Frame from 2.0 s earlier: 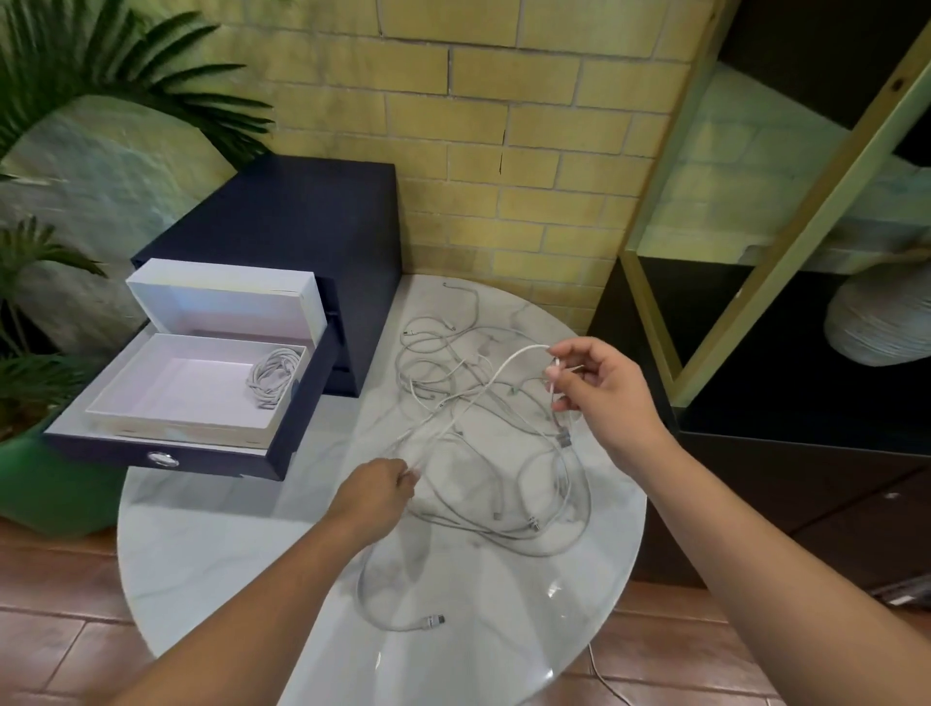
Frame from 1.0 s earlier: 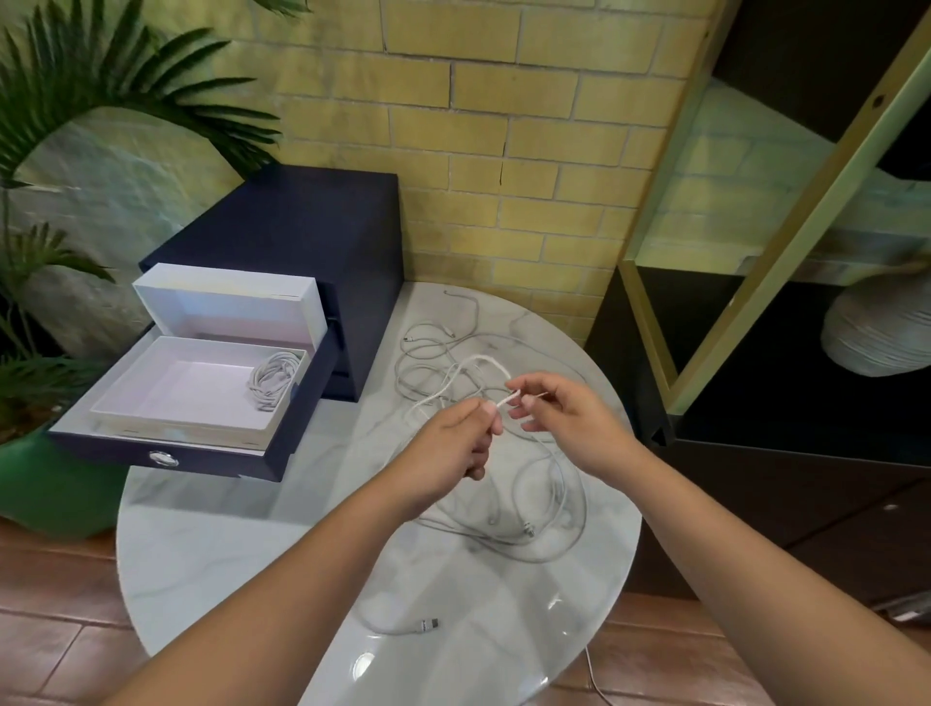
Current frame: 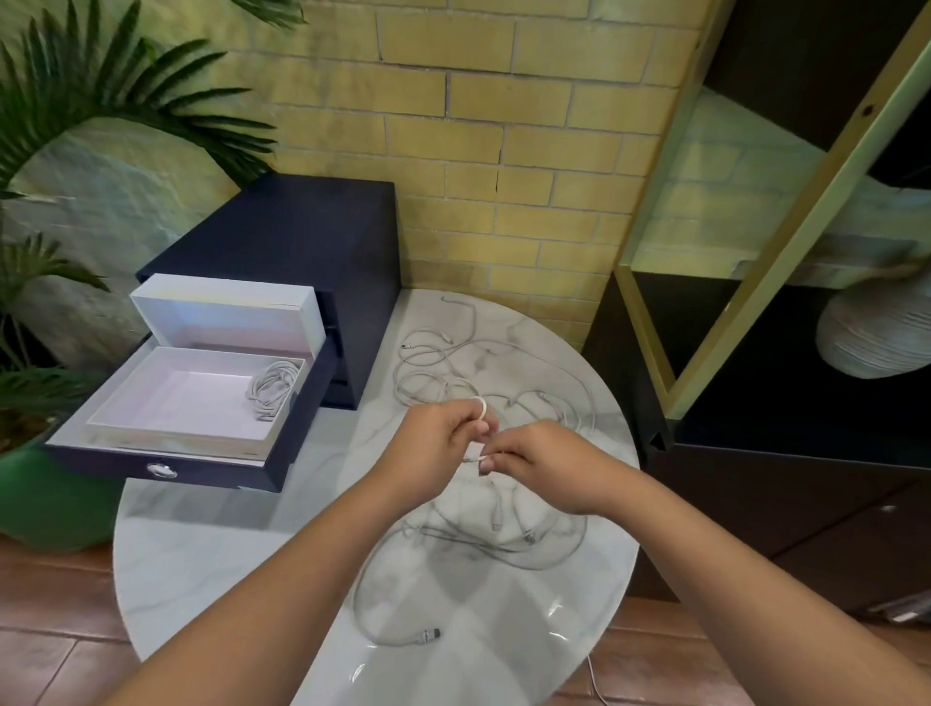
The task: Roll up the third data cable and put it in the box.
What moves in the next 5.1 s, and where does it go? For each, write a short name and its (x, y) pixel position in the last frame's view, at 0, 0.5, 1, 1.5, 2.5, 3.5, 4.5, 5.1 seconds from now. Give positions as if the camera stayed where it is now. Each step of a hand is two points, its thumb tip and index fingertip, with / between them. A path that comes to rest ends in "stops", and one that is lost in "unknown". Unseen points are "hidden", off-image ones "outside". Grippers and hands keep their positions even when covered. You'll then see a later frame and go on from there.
white data cable: (482, 437) (505, 414) (506, 421) (475, 410) (484, 389) (485, 417) (496, 376) (459, 379)
left hand: (479, 421)/(493, 432) (470, 417)/(483, 452) (498, 380)/(533, 392) (467, 401)/(479, 359) (472, 369)/(513, 361) (491, 425)/(483, 437) (466, 371)/(496, 391) (448, 402)/(473, 378)
right hand: (482, 455)/(478, 472) (538, 380)/(544, 409) (509, 412)/(530, 452) (475, 457)/(483, 481) (524, 391)/(516, 416) (498, 416)/(499, 438) (549, 365)/(533, 381) (480, 429)/(480, 453)

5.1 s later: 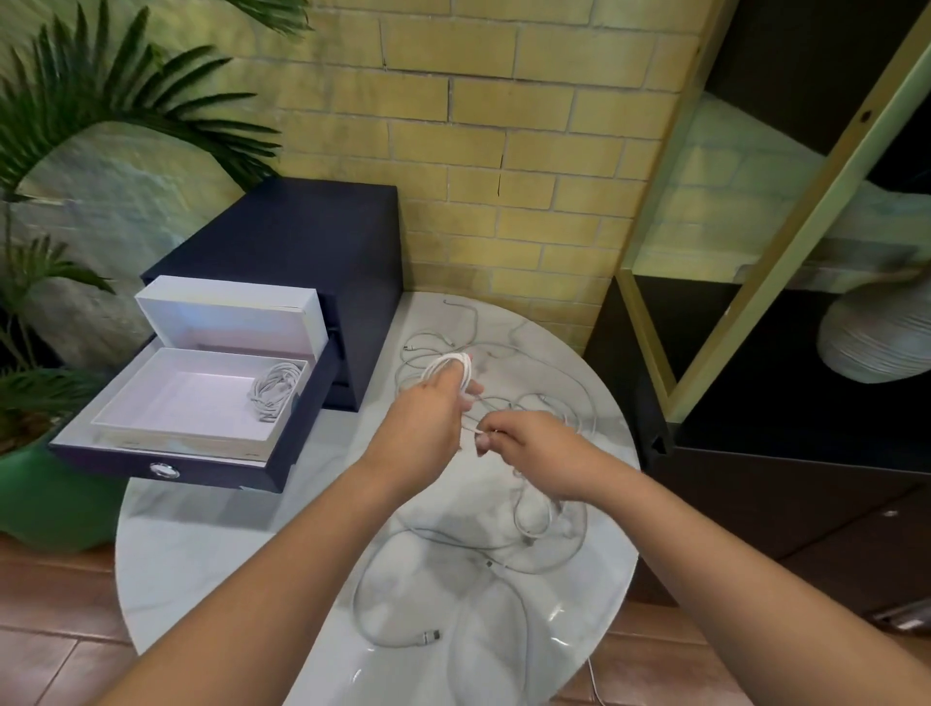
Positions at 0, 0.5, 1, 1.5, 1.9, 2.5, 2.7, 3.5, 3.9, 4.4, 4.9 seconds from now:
white data cable: (460, 381) (483, 378) (468, 377) (472, 395) (488, 399) (489, 391) (486, 397) (474, 420) (475, 405) (476, 414) (484, 437)
left hand: (449, 404)/(473, 380) (455, 392)/(458, 414) (466, 365)/(498, 355) (469, 410)/(485, 407) (496, 410)/(505, 417) (494, 398)/(520, 383) (494, 405)/(508, 376) (487, 426)/(474, 447) (461, 399)/(484, 417) (461, 395)/(485, 423) (478, 399)/(465, 433)
right hand: (480, 431)/(480, 455) (534, 361)/(523, 379) (494, 400)/(488, 431) (493, 437)/(495, 462) (525, 373)/(518, 392) (510, 399)/(500, 425) (496, 437)/(485, 456) (499, 406)/(503, 432) (520, 391)/(519, 408) (517, 395)/(500, 396) (513, 403)/(507, 403)

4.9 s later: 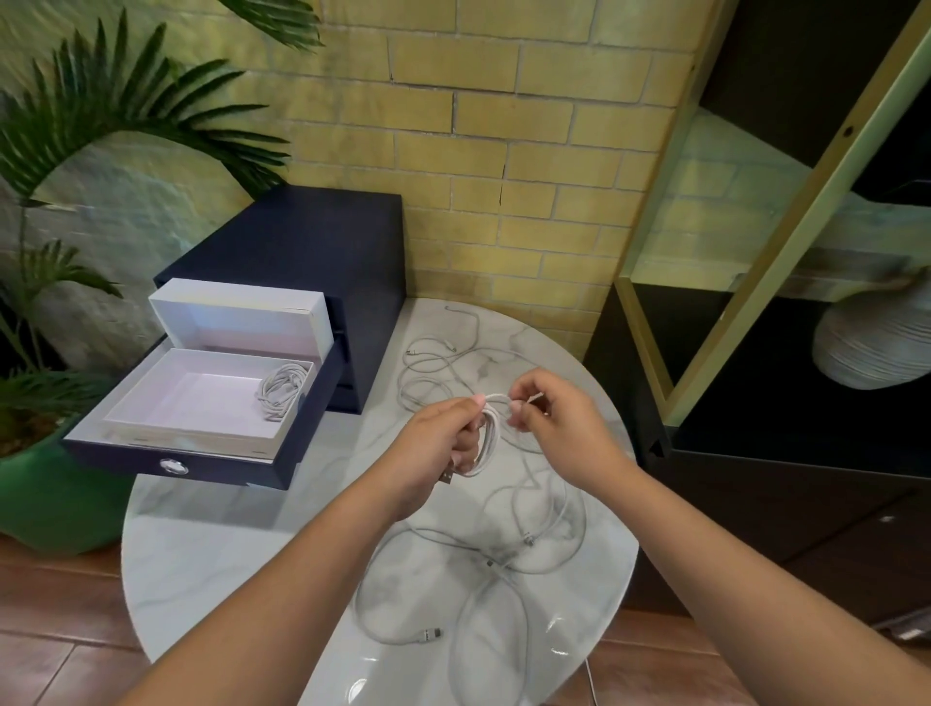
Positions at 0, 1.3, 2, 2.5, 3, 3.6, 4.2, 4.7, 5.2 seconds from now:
white data cable: (486, 434) (480, 418) (460, 451) (427, 418) (412, 412) (405, 406) (403, 394) (407, 399) (404, 403)
left hand: (480, 397)/(468, 429) (493, 421)/(492, 440) (464, 415)/(461, 451) (426, 382)/(422, 418) (417, 375)/(410, 410) (419, 388)/(415, 384) (411, 367)/(416, 388) (417, 380)/(415, 399) (414, 391)/(407, 411)
right hand: (515, 403)/(508, 402) (504, 421)/(494, 435) (478, 405)/(468, 404) (426, 429)/(425, 415) (411, 426)/(399, 420) (413, 414)/(422, 387) (407, 406)/(406, 403) (425, 386)/(422, 406) (434, 393)/(436, 416)

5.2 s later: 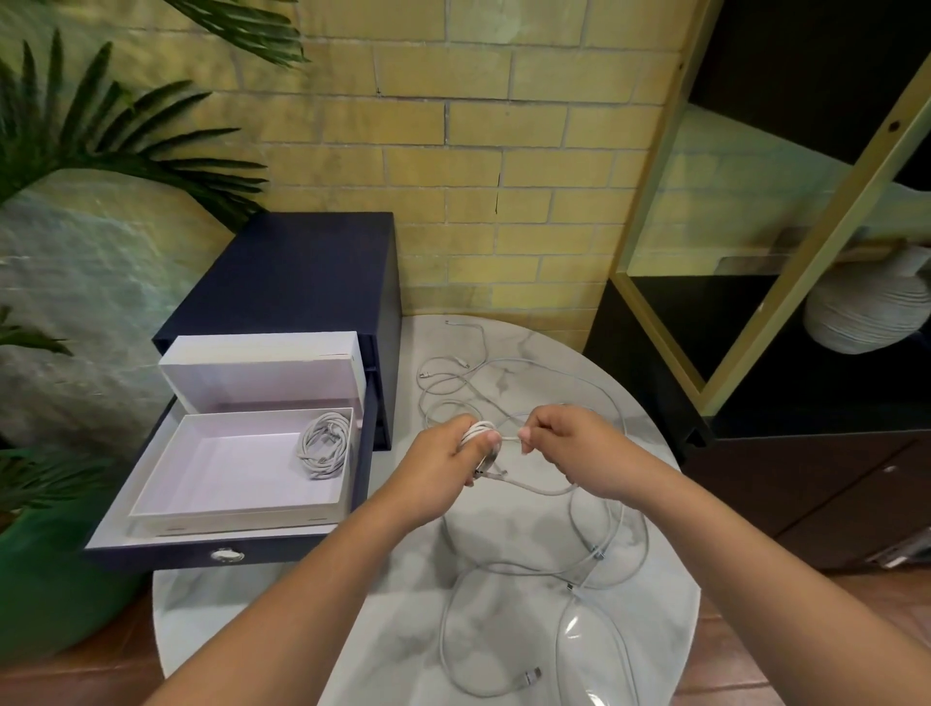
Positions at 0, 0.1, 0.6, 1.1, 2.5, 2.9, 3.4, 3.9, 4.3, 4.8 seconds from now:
white data cable: (484, 444) (482, 442) (477, 434) (476, 455) (490, 453) (494, 463) (491, 443) (492, 446) (490, 442) (484, 438)
left hand: (493, 428)/(489, 451) (489, 424)/(486, 448) (478, 418)/(471, 449) (478, 414)/(476, 450) (499, 432)/(484, 450) (492, 422)/(490, 459) (485, 404)/(485, 439) (485, 408)/(482, 438) (484, 396)/(490, 419) (479, 404)/(475, 425)
right hand: (517, 429)/(522, 453) (521, 425)/(524, 449) (515, 437)/(510, 456) (494, 452)/(490, 465) (513, 413)/(505, 436) (518, 416)/(507, 412) (486, 458)/(488, 432) (493, 457)/(493, 414) (492, 436)/(488, 414) (513, 427)/(491, 426)

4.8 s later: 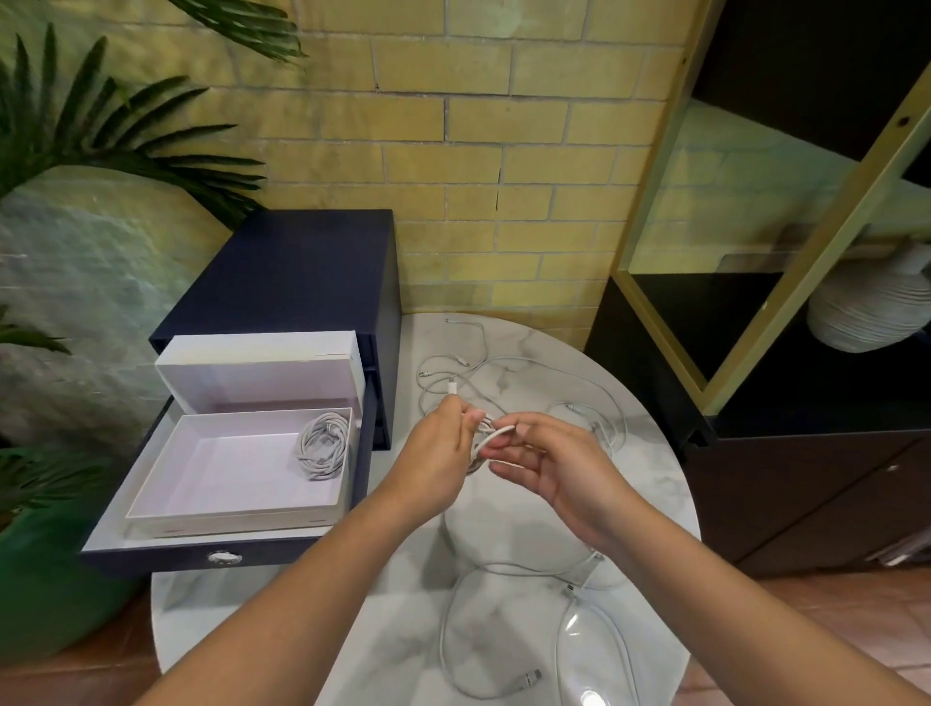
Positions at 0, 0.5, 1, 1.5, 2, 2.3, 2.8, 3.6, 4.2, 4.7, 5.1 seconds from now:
white data cable: (484, 440) (468, 437) (482, 446) (489, 453) (490, 448) (497, 440) (496, 444) (502, 452) (497, 458) (494, 465) (496, 441)
left hand: (479, 405)/(476, 426) (457, 404)/(457, 424) (477, 412)/(470, 438) (501, 417)/(479, 453) (495, 399)/(489, 448) (494, 393)/(495, 441) (494, 409)/(501, 444) (493, 425)/(503, 407) (485, 426)/(484, 436) (493, 439)/(485, 434) (481, 413)/(471, 433)
right hand: (513, 429)/(492, 428) (514, 439)/(497, 429) (496, 443)/(491, 458) (521, 409)/(515, 410) (497, 426)/(505, 434) (492, 434)/(480, 428) (501, 433)/(511, 413) (495, 457)/(493, 406) (512, 431)/(516, 448) (524, 431)/(529, 448) (536, 422)/(526, 431)

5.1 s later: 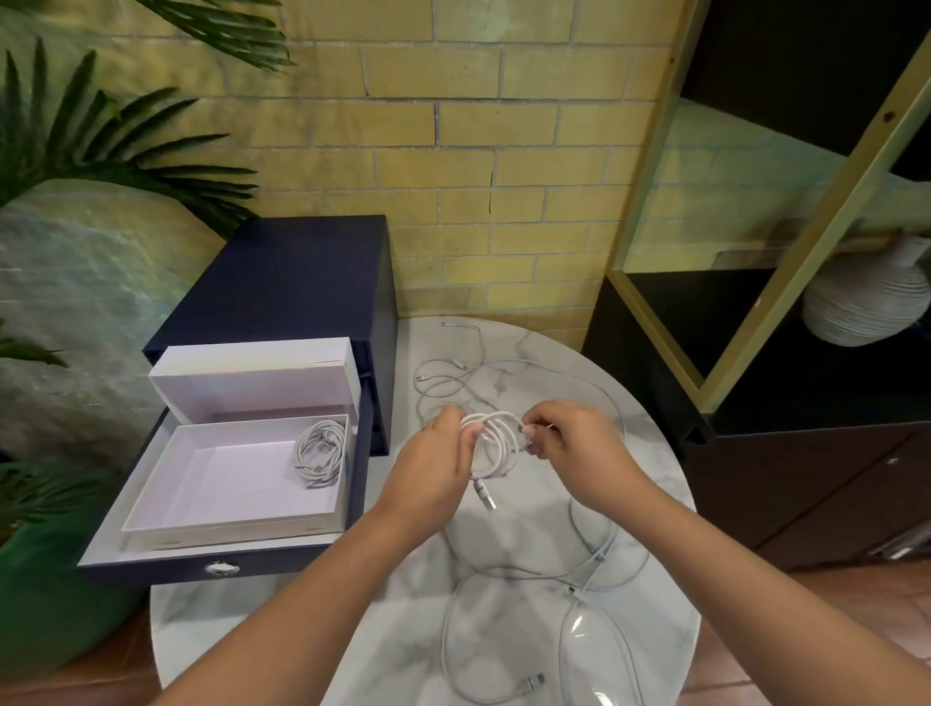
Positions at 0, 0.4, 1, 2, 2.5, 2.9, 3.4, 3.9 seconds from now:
white data cable: (492, 444) (493, 440) (495, 442) (486, 462) (488, 452) (491, 454) stops
left hand: (476, 417)/(467, 437) (472, 414)/(467, 432) (479, 417)/(478, 427) (478, 435)/(464, 453) (480, 422)/(472, 440) (487, 424)/(482, 441) (488, 426)/(491, 409) (487, 436)/(483, 433)
right hand: (531, 424)/(521, 434) (508, 446)/(508, 447) (499, 472)/(498, 417) (533, 426)/(520, 422) (493, 455)/(499, 430) (495, 455)/(497, 446) (500, 451)/(497, 445) (497, 443)/(500, 423)

